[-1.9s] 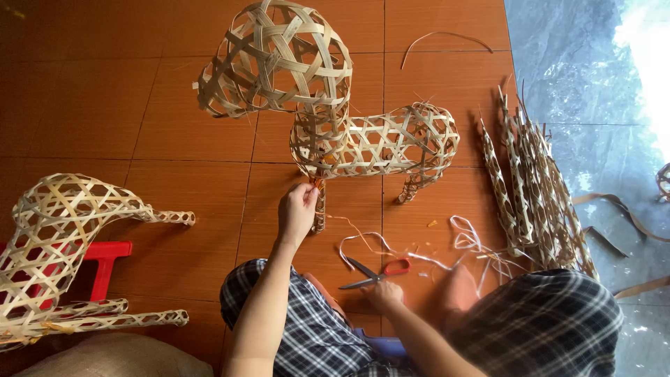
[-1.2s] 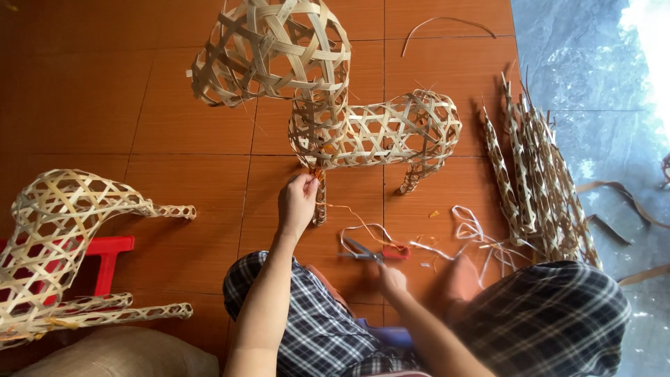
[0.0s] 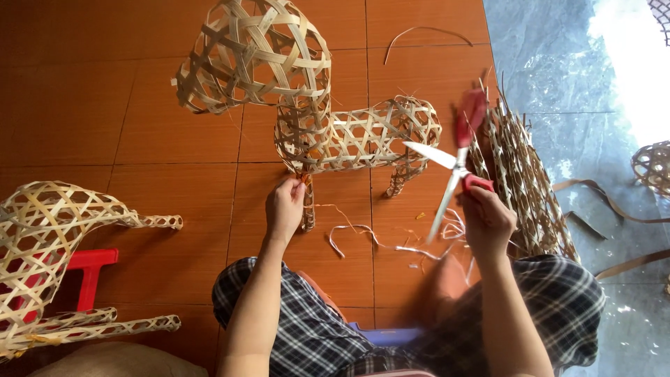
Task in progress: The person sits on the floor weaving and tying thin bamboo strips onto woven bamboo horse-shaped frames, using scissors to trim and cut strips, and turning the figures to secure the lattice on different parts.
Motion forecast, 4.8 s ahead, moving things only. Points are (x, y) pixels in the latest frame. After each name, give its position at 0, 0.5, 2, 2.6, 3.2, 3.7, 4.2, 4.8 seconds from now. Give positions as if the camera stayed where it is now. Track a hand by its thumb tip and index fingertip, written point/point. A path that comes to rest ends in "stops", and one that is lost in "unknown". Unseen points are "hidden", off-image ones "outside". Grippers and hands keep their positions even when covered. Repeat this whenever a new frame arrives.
red-handled scissors: (461, 171) (369, 210) (374, 211) (363, 198) (361, 267) (367, 280) stops
woven bamboo horse with orange ties: (329, 130) (330, 130) (341, 127) (342, 123) (347, 124) (347, 124) (344, 124) (342, 125)
thin orange tying string: (329, 206) (317, 188) (321, 206) (319, 206) (330, 221) (343, 214) (335, 162) (326, 158)
left hand: (303, 185)/(301, 186) (352, 215)/(366, 196) (312, 179)/(313, 183) (308, 180)/(311, 183) (325, 211)/(324, 210) (336, 205)/(337, 205) (324, 152)/(314, 142) (323, 161)/(322, 150)
right hand: (465, 193)/(469, 187) (400, 223)/(397, 218) (373, 230)/(376, 226) (353, 212)/(355, 207) (360, 280)/(361, 283) (355, 214)/(356, 214) (352, 168)/(355, 171) (332, 163)/(327, 163)

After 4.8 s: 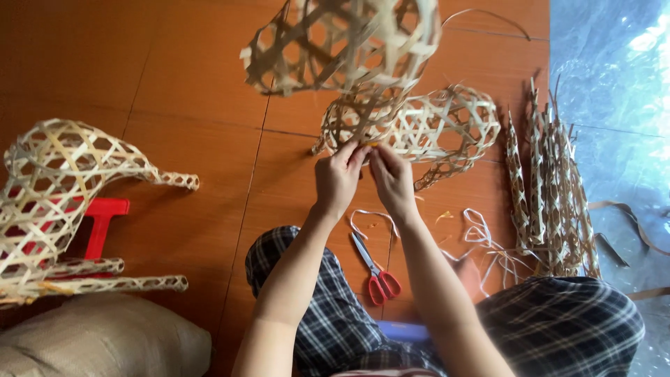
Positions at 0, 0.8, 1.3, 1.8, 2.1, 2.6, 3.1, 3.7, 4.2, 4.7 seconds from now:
woven bamboo horse with orange ties: (387, 113) (374, 121) (377, 120) (371, 118) (371, 122) (361, 122) (364, 120) (375, 123) (373, 117) (371, 123)
thin orange tying string: (371, 146) (350, 160) (363, 159) (361, 153) (361, 158) (350, 175) hidden hidden (352, 159) (356, 176)
left hand: (365, 147)/(364, 135) (340, 162)/(336, 158) (360, 178)/(361, 177) (357, 174)/(352, 168) (351, 175)/(347, 166) (340, 165)/(339, 169) (339, 165)/(337, 166) (357, 180)/(360, 183) (359, 172)/(351, 172) (354, 175)/(353, 173)
right hand: (374, 151)/(367, 150) (355, 168)/(349, 164) (360, 174)/(358, 166) (366, 178)/(365, 156) (370, 178)/(372, 170) (355, 180)/(348, 160) (349, 173)/(355, 159) (379, 170)/(378, 172) (356, 171)/(363, 161) (356, 200)/(359, 201)

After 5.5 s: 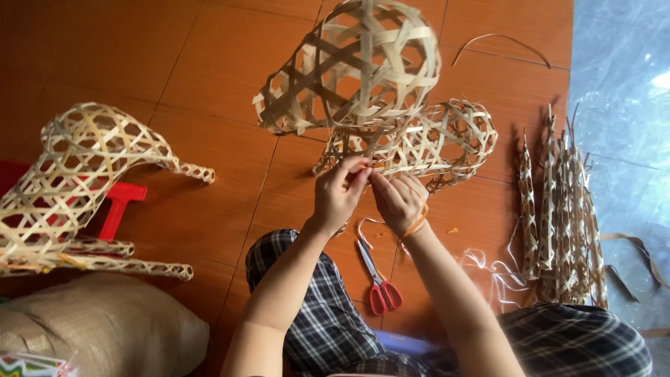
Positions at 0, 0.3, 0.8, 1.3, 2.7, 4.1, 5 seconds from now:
red-handled scissors: (378, 281) (378, 281) (378, 281) (378, 281) (434, 240) (418, 237) (413, 266)
woven bamboo horse with orange ties: (393, 131) (394, 128) (395, 128) (402, 135) (389, 126) (400, 125) (410, 121)
thin orange tying string: (377, 165) (367, 164) (354, 189) (355, 182) (361, 218) (403, 285) (403, 285)
left hand: (367, 171)/(366, 161) (367, 171)/(361, 155) (364, 172)/(357, 165) (364, 180)/(366, 184) (353, 176)/(360, 181) (329, 148)/(333, 148) (347, 139)/(352, 129)
right hand: (374, 180)/(374, 170) (371, 177)/(372, 165) (368, 174)/(365, 170) (380, 193)/(382, 181) (430, 258)/(420, 250) (430, 245)/(412, 257) (429, 268)/(414, 278)

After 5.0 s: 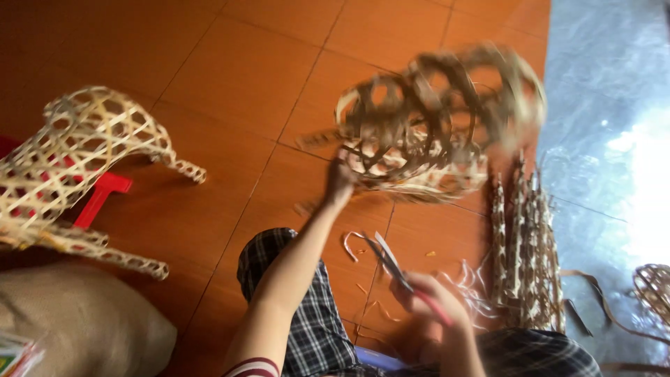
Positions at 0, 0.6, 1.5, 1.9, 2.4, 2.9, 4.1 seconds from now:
red-handled scissors: (406, 283) (553, 260) (513, 253) (502, 255) (507, 249) (426, 241) (381, 283)
woven bamboo horse with orange ties: (414, 147) (370, 174) (371, 197) (367, 196) (337, 105) (185, 139) (170, 133)
left hand: (353, 155)/(358, 147) (322, 153)/(332, 132) (331, 163)/(345, 147) (329, 160)/(342, 144) (285, 132)/(276, 117) (143, 168)/(160, 161) (336, 165)/(337, 159)
right hand: (421, 286)/(405, 295) (525, 265)/(538, 244) (497, 258)/(509, 237) (489, 256)/(499, 243) (493, 237)/(496, 247) (430, 253)/(438, 246) (388, 267)/(392, 264)

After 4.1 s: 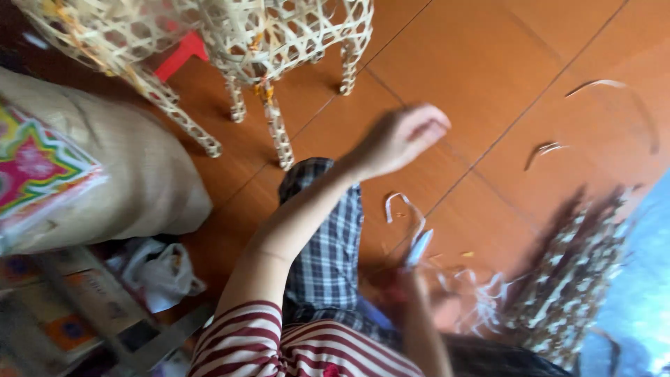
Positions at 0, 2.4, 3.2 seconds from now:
red-handled scissors: (412, 260) (359, 287) (359, 287)
woven bamboo horse frame: hidden outside (515, 163)
woven bamboo horse frame: hidden outside (558, 170)
right hand: (420, 246)/(425, 245) outside (530, 233)/(520, 220)

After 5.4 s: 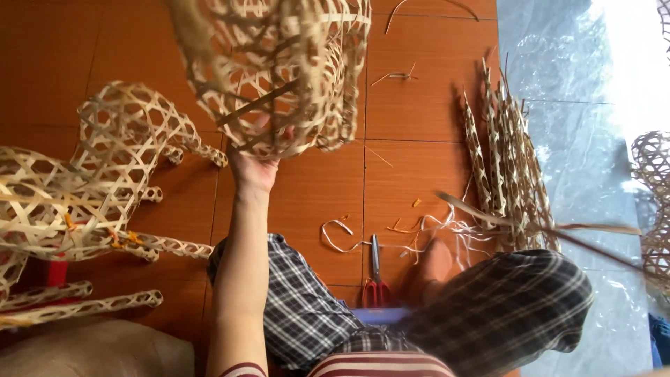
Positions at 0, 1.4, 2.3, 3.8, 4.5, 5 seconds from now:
red-handled scissors: (376, 278) (376, 262) (356, 247) (455, 179) (414, 182) (407, 201)
woven bamboo horse frame: (267, 79) (335, 112) (322, 105) (351, 114) (321, 120) (372, 114)
woven bamboo horse frame: (340, 68) (396, 100) (373, 103) (440, 147) (408, 94) (448, 55)
long brown strap: (555, 231) (639, 257) stops
left hand: (235, 124)/(255, 111) (297, 159)/(295, 144) (288, 150)/(292, 142) (300, 156)/(306, 152) (276, 156)/(286, 150) (307, 151)/(309, 153)
right hand: (646, 172)/(629, 165) (367, 277)/(368, 280) (351, 254)/(353, 255) (443, 182)/(429, 190) (412, 188)/(420, 180) (380, 190)/(381, 173)

